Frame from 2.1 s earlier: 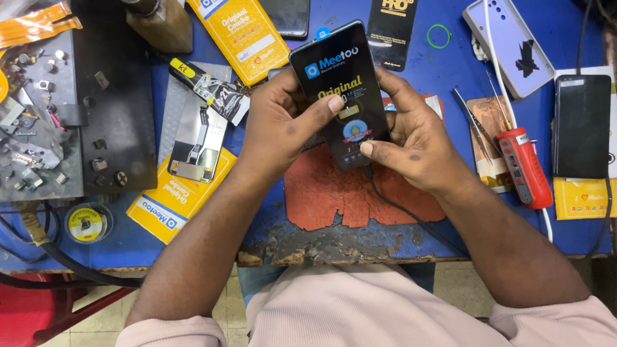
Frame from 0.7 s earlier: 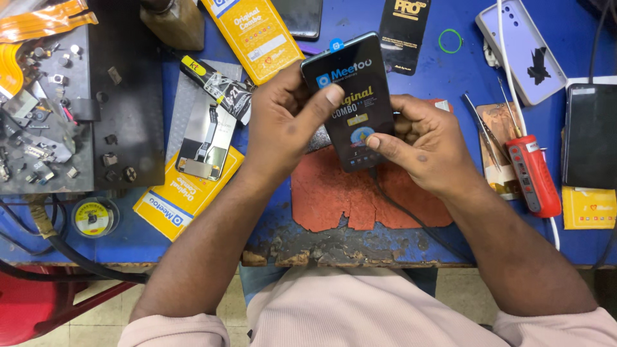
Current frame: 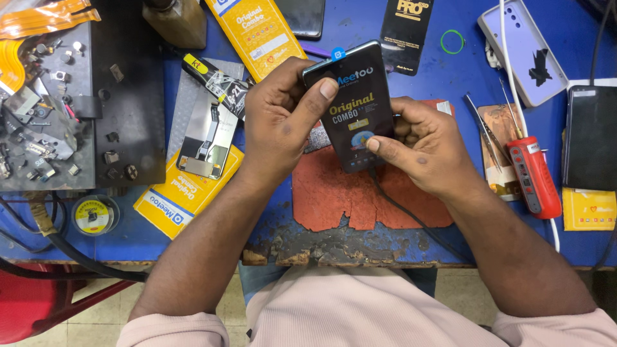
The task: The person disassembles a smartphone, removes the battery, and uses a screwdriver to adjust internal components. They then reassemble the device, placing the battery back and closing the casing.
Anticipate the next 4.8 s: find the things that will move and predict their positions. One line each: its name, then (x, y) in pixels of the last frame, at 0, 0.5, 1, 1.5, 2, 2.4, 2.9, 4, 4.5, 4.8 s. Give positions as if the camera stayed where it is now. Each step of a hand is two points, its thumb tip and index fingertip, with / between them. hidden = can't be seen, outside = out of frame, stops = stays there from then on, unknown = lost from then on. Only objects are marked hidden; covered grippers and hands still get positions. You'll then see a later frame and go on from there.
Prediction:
smartphone with Meetoo replacement screen: (352, 106) (352, 107) (352, 103) (359, 88) (367, 90) (372, 89) (370, 90) (367, 92) (371, 89) (371, 87)
left hand: (330, 86)/(329, 85) (330, 87)/(331, 84) (318, 76)/(326, 75) (367, 129)/(321, 32) (363, 123)/(325, 26) (353, 117)/(328, 28) (357, 117)/(324, 30) (357, 111)/(321, 32) (340, 98)/(327, 30) (341, 104)/(326, 29)
right hand: (372, 143)/(364, 111) (373, 144)/(365, 115) (397, 131)/(351, 104) (367, 146)/(379, 93) (383, 136)/(388, 86) (394, 134)/(398, 87) (392, 134)/(393, 89) (397, 125)/(386, 84) (411, 118)/(397, 75) (410, 123)/(396, 79)

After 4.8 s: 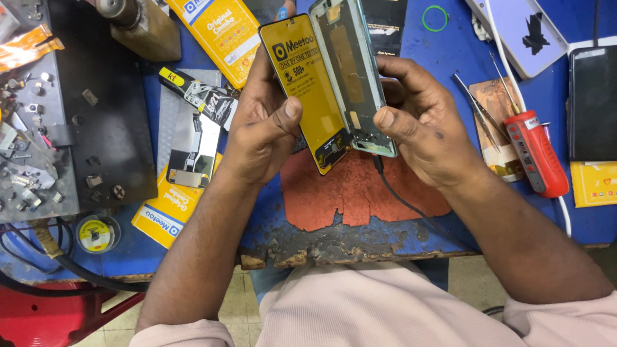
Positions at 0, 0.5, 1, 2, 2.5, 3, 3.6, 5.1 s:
smartphone with Meetoo replacement screen: (337, 82) (335, 88) (327, 93) (328, 102) (331, 111) (330, 112) (318, 100) (388, 42)
left hand: (301, 106)/(285, 22) (325, 115)/(288, 24) (346, 128)/(295, 30) (310, 85)/(307, 76) (316, 97)/(312, 76) (298, 88)/(308, 79) (273, 72)/(287, 66) (302, 92)/(297, 74)
right hand: (381, 117)/(368, 69) (358, 137)/(357, 72) (331, 162)/(334, 81) (354, 131)/(341, 99) (355, 125)/(347, 106) (355, 128)/(344, 106) (348, 139)/(337, 119) (395, 74)/(394, 56)

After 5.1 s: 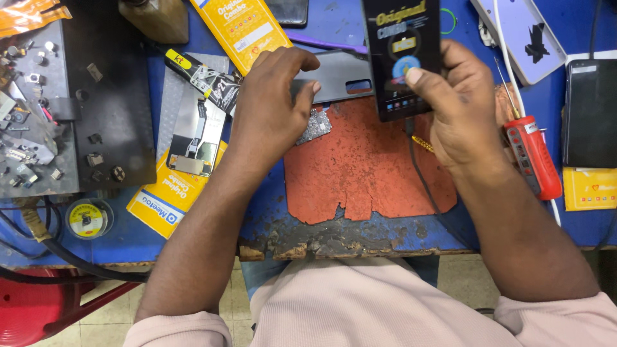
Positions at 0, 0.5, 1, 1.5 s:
smartphone with Meetoo replacement screen: (403, 40) (368, 64) (368, 64) (391, 46)
left hand: (316, 86)/(313, 67) (315, 98)/(314, 75) (308, 84)/(310, 64) (303, 56)/(315, 35)
right hand: (409, 72)/(408, 54) (381, 90)/(382, 55) (391, 93)/(391, 50) (412, 78)/(415, 29)

